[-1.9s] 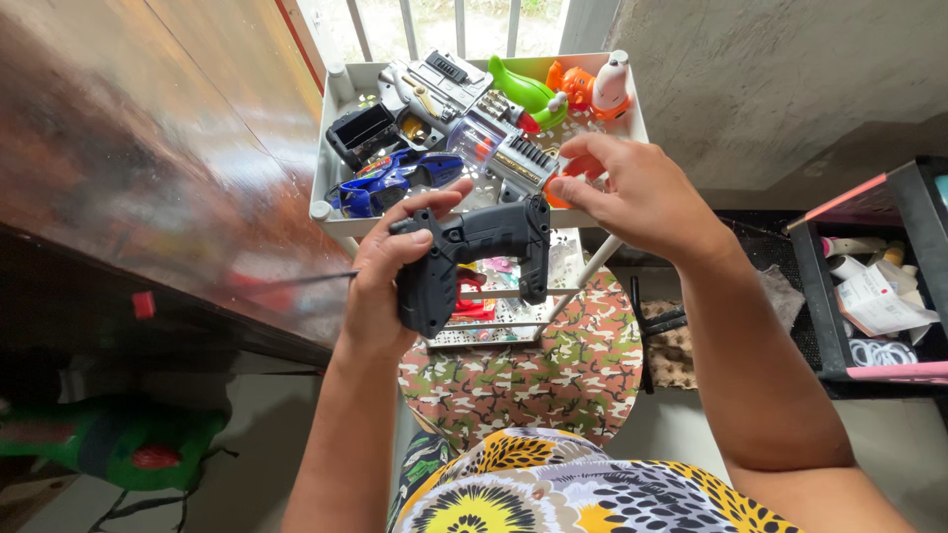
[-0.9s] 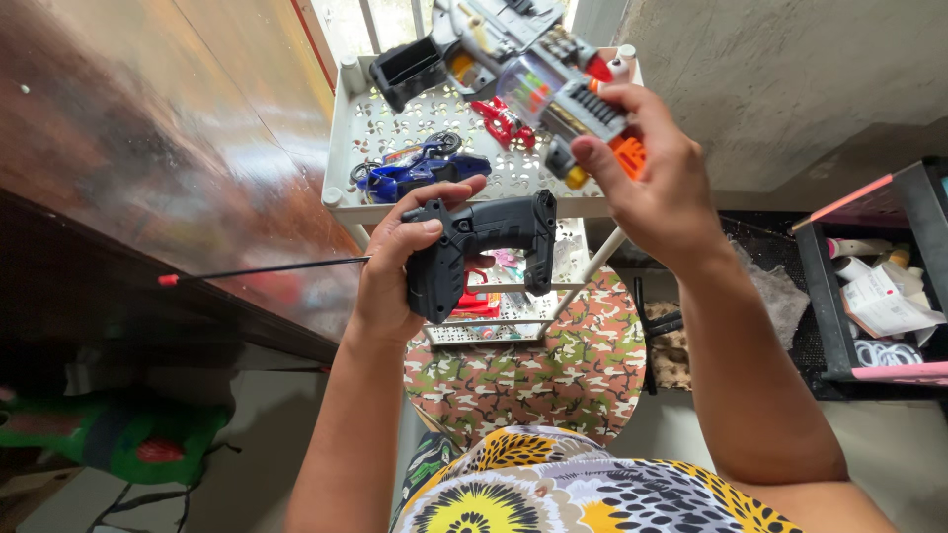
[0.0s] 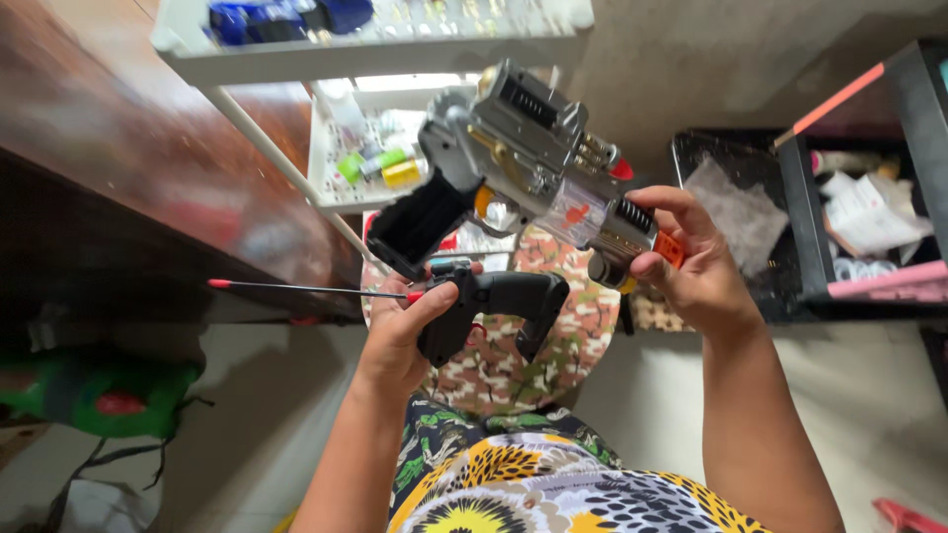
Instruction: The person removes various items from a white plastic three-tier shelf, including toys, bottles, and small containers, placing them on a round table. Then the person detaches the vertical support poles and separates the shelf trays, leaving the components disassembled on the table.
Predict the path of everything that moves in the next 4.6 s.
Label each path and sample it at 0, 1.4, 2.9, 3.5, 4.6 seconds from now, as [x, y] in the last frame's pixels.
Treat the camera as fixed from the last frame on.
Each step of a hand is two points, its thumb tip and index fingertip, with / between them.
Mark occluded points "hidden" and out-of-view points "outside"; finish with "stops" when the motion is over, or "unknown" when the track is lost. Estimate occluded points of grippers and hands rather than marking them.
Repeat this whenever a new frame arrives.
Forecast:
black remote controller with antenna: [486, 303] [738, 335] [724, 268] [709, 256] [762, 248]
silver toy gun: [533, 170] [771, 266] [761, 200] [739, 187] [747, 172]
left hand: [449, 290]/[451, 260] [771, 289]/[766, 262] [765, 208]/[767, 200] [731, 203]/[719, 209] [732, 225]/[727, 231]
right hand: [644, 265]/[632, 197] [809, 344]/[802, 317] [783, 243]/[756, 234] [756, 226]/[775, 227] [792, 253]/[810, 237]

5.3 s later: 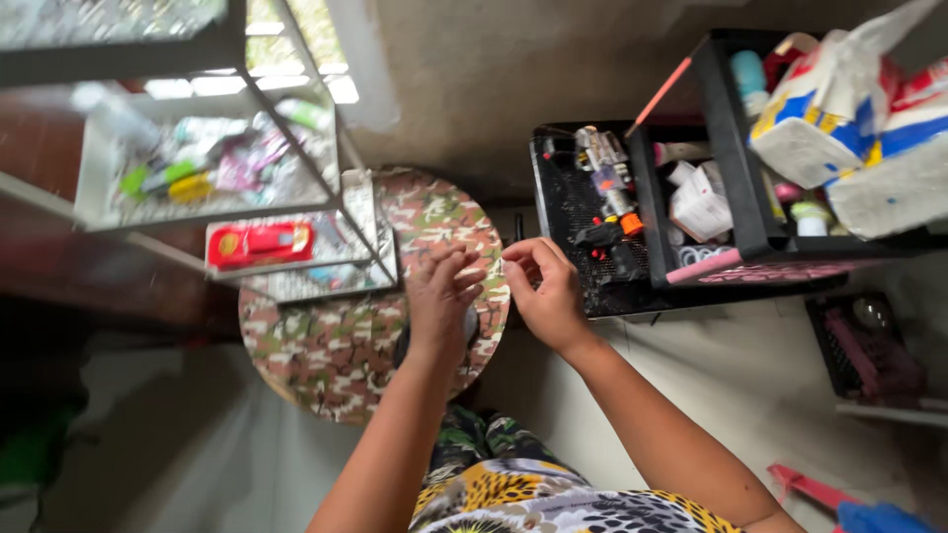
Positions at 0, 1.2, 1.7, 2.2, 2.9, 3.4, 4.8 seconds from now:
blue toy motorcycle: hidden outside outside outside outside [172, 169] [576, 174]
green plastic toy: hidden outside outside outside outside [401, 86] [634, 182]
red action figure: hidden outside outside outside outside outside [596, 142]
left hand: [456, 256]/[462, 248] outside outside outside outside [195, 239]/[221, 138] [571, 186]/[561, 183]
right hand: [508, 264]/[508, 258] outside outside outside outside [376, 130]/[395, 89] [620, 211]/[630, 189]

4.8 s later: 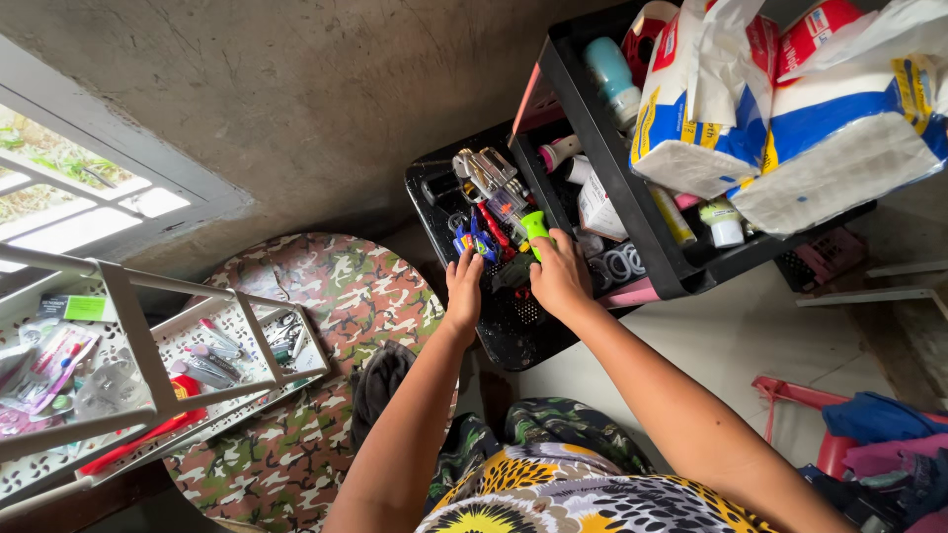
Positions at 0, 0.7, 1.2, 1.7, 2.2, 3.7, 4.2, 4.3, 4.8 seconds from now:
blue toy motorcycle: [476, 241] [478, 219] stops
green plastic toy: [536, 232] [543, 212] stops
orange and white toy: outside outside outside outside outside [472, 341] [534, 313] [530, 317] [508, 296]
left hand: [474, 258]/[467, 246] [403, 283]/[407, 270] outside unknown
right hand: [533, 266]/[534, 240] [468, 259]/[469, 260] [55, 519]/outside outside outside [465, 378]/[476, 356] [538, 340]/[551, 314] [541, 344]/[550, 318] [390, 402]/[386, 400]

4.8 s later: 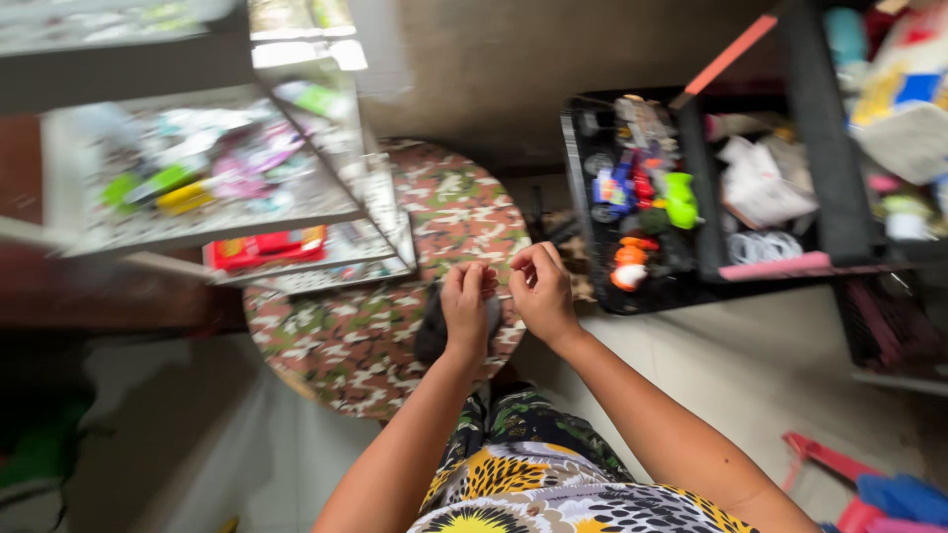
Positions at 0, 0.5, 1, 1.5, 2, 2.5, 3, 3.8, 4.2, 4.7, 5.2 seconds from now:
bunch of green and yellow lighters: [160, 190] [160, 190] [160, 190] [201, 162] [204, 158] [150, 177] [173, 221] [294, 348] [327, 360] [334, 347] [360, 323]
bunch of pink and silver blister packs: [255, 163] [255, 163] [222, 131] [229, 131] [225, 137] [206, 118] [228, 133] [334, 319] [362, 337] [358, 337] [369, 316]
left hand: [474, 265]/[483, 269] [208, 236]/[217, 244] [190, 183]/[105, 136] [186, 192]/[126, 147] [181, 191]/[130, 153] [102, 194]/[2, 162] [68, 236]/[96, 213] [269, 367]/[270, 357] [316, 367]/[310, 362] [322, 353]/[320, 347] [318, 357]/[321, 361]
right hand: [518, 268]/[518, 265] [238, 234]/[229, 223] [199, 165]/[157, 85] [230, 165]/[180, 120] [220, 155]/[179, 126] [194, 128]/[151, 119] [223, 117]/[225, 110] [348, 320]/[344, 315] [378, 336]/[375, 334] [374, 338]/[364, 333] [385, 333]/[390, 337]

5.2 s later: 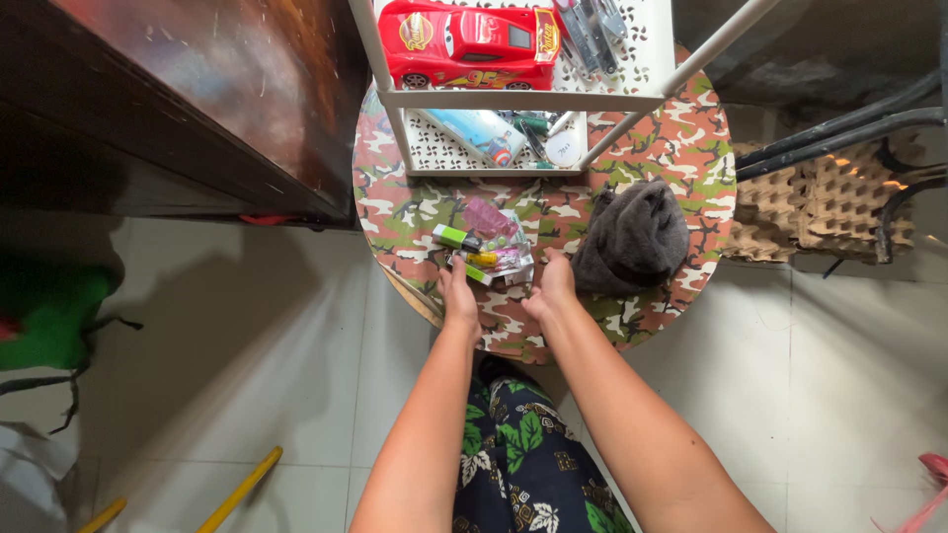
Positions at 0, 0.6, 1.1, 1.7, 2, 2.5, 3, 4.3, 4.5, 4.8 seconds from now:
left hand: [454, 258]/[443, 268] [440, 192]/[451, 197] [472, 64]/[514, 74] outside outside outside outside outside outside outside
right hand: [547, 246]/[537, 257] [600, 180]/[588, 190] [743, 51]/[730, 52] outside outside outside outside outside outside outside

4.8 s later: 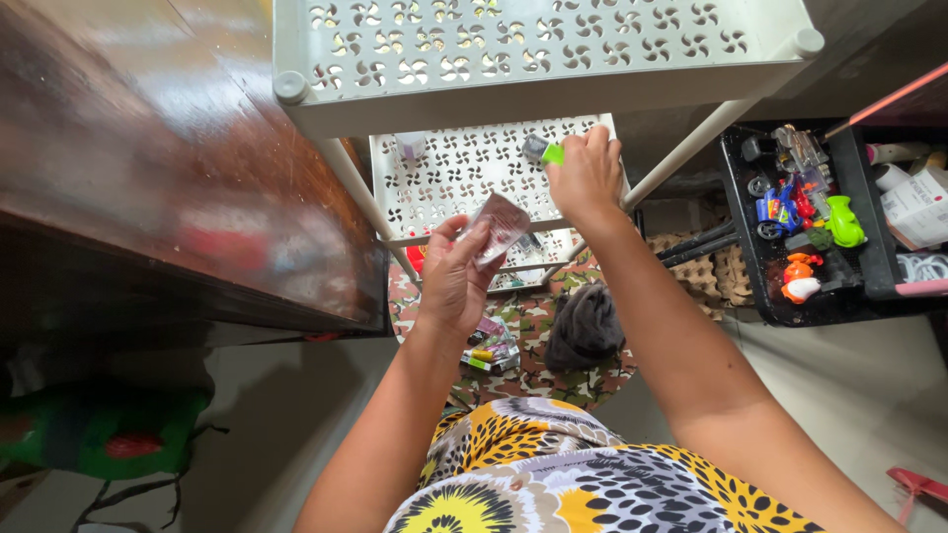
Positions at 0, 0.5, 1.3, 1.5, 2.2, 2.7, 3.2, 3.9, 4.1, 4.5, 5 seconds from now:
foil medicine packets: [498, 228] [452, 246] [420, 315] [444, 344] [475, 414] [482, 404] [471, 404] hidden hidden hidden hidden
green and black lighter: [547, 151] [496, 200] [399, 295] [415, 322] [450, 406] hidden hidden hidden hidden hidden hidden
small white plastic bottle: [410, 145] [410, 145] [443, 200] [476, 273] [519, 401] [504, 415] [490, 413] stops
red toy race car: [418, 256] [418, 256] [418, 256] [418, 256] [418, 256] [418, 256] [418, 256] [418, 256] [442, 270] [475, 290] [528, 362]
left hand: [479, 229]/[465, 218] [431, 248]/[423, 219] [392, 323]/[370, 281] [424, 343]/[422, 321] [466, 413]/[453, 410] [476, 399]/[461, 397] [465, 398]/[443, 392] [447, 330]/[453, 312] [443, 330]/[451, 310] [434, 344]/[440, 320] [446, 390]/[464, 374]
right hand: [549, 171]/[563, 156] [462, 237]/[444, 213] [428, 232]/[435, 204] [466, 299]/[468, 271] [512, 405]/[517, 387] [500, 414]/[507, 391] [526, 408]/[535, 399] [496, 293]/[503, 292] [479, 288]/[493, 289] [523, 310]/[521, 309] [565, 390]/[560, 383]

